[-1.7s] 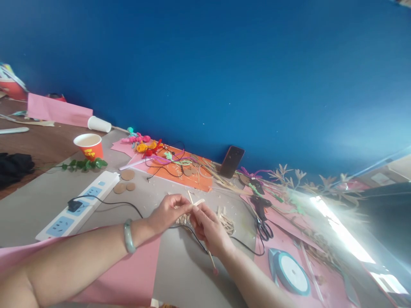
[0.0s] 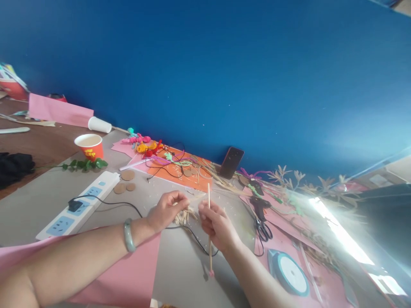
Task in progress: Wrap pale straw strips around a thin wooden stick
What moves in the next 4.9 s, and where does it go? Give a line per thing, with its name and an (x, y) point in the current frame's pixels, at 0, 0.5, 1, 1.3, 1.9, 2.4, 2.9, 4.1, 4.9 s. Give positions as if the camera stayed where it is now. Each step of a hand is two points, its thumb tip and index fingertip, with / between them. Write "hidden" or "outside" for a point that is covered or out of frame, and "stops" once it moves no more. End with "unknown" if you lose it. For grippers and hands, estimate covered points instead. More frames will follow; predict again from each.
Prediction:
thin wooden stick with pink end: (210, 229) (203, 237) (203, 234) (203, 236) (211, 228) (203, 235) (203, 233) (203, 232) (214, 226)
right hand: (201, 203)/(205, 206) (194, 205)/(195, 215) (193, 204)/(196, 215) (195, 204)/(200, 217) (206, 197)/(210, 209) (194, 207)/(197, 212) (194, 204)/(200, 216) (193, 205)/(197, 216) (208, 196)/(213, 208)

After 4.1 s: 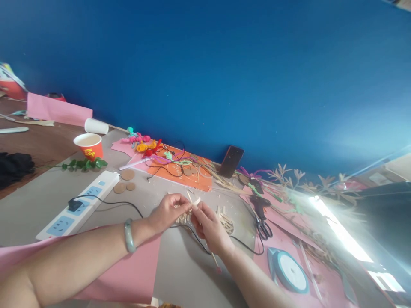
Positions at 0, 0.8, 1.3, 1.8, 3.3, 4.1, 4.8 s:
thin wooden stick with pink end: (203, 231) (214, 225) (204, 232) (216, 221) (204, 197) (209, 223) (206, 234)
left hand: (192, 204)/(189, 209) (191, 203)/(189, 207) (192, 205)/(189, 210) (190, 203)/(188, 208) (185, 193)/(185, 197) (194, 209)/(192, 214) (192, 204)/(190, 208)
right hand: (193, 204)/(197, 215) (209, 195)/(213, 207) (193, 204)/(198, 215) (213, 193)/(214, 205) (197, 194)/(198, 197) (195, 205)/(198, 208) (195, 208)/(195, 218)

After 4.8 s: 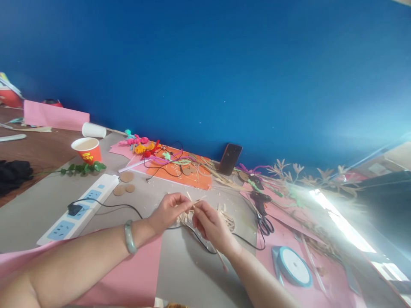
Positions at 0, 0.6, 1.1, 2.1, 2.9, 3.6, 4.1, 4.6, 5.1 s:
thin wooden stick with pink end: (207, 232) (206, 233) (210, 233) (206, 234) (207, 233) (211, 231) (206, 234) (206, 236) (217, 227)
right hand: (195, 206)/(195, 216) (193, 206)/(196, 217) (199, 202)/(202, 214) (195, 203)/(198, 215) (194, 209)/(198, 213) (204, 200)/(206, 213) (190, 211)/(196, 215) (195, 203)/(198, 216) (213, 193)/(212, 206)

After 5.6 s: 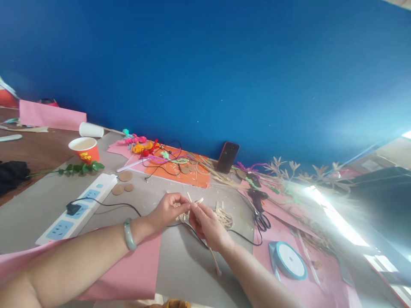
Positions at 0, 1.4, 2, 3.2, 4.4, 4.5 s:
thin wooden stick with pink end: (204, 233) (230, 205) (201, 202) (211, 210) (209, 219) (207, 219)
left hand: (192, 205)/(190, 209) (185, 196)/(184, 198) (181, 190)/(181, 191) (181, 196)/(183, 193) (188, 199)/(186, 200) (188, 199)/(186, 202)
right hand: (192, 200)/(193, 216) (223, 213)/(226, 213) (193, 209)/(191, 208) (204, 213)/(204, 215) (195, 212)/(195, 217) (194, 212)/(195, 218)

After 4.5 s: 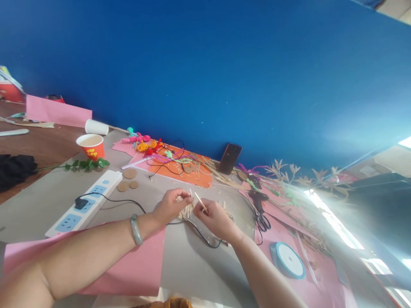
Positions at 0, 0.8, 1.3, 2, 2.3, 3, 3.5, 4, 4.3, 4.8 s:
thin wooden stick with pink end: (211, 218) (214, 218) (220, 217) (210, 224) (212, 219) (209, 222) (211, 224) (217, 224) (224, 217) (210, 225)
left hand: (193, 198)/(190, 201) (194, 204)/(196, 199) (196, 207)/(196, 200) (197, 201)/(194, 205) (197, 200)/(195, 199) (199, 208)/(196, 211) stops
right hand: (199, 211)/(199, 217) (198, 205)/(198, 204) (206, 205)/(207, 208) (198, 203)/(201, 206) (203, 201)/(199, 204) (198, 203)/(201, 212) (198, 203)/(202, 212) (210, 199)/(213, 209) (217, 193)/(221, 202) (198, 202)/(200, 212)

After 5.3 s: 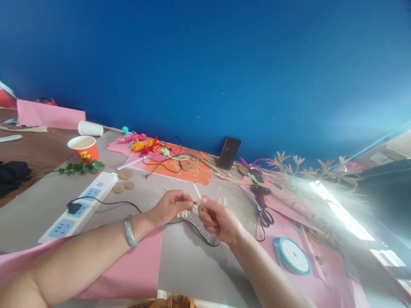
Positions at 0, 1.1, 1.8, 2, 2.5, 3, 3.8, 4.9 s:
thin wooden stick with pink end: (211, 223) (208, 229) (205, 223) (204, 223) (214, 218) (204, 222) (214, 217) (227, 202)
pale straw strip: (196, 204) (196, 200) (198, 196) (200, 199) (197, 200) (199, 199) (198, 197) (192, 204)
right hand: (202, 198)/(207, 209) (195, 200)/(201, 210) (194, 203)/(199, 208) (194, 199)/(196, 211) (208, 192)/(212, 203) (193, 201)/(197, 209) (208, 193)/(212, 202) (213, 201)/(220, 207)

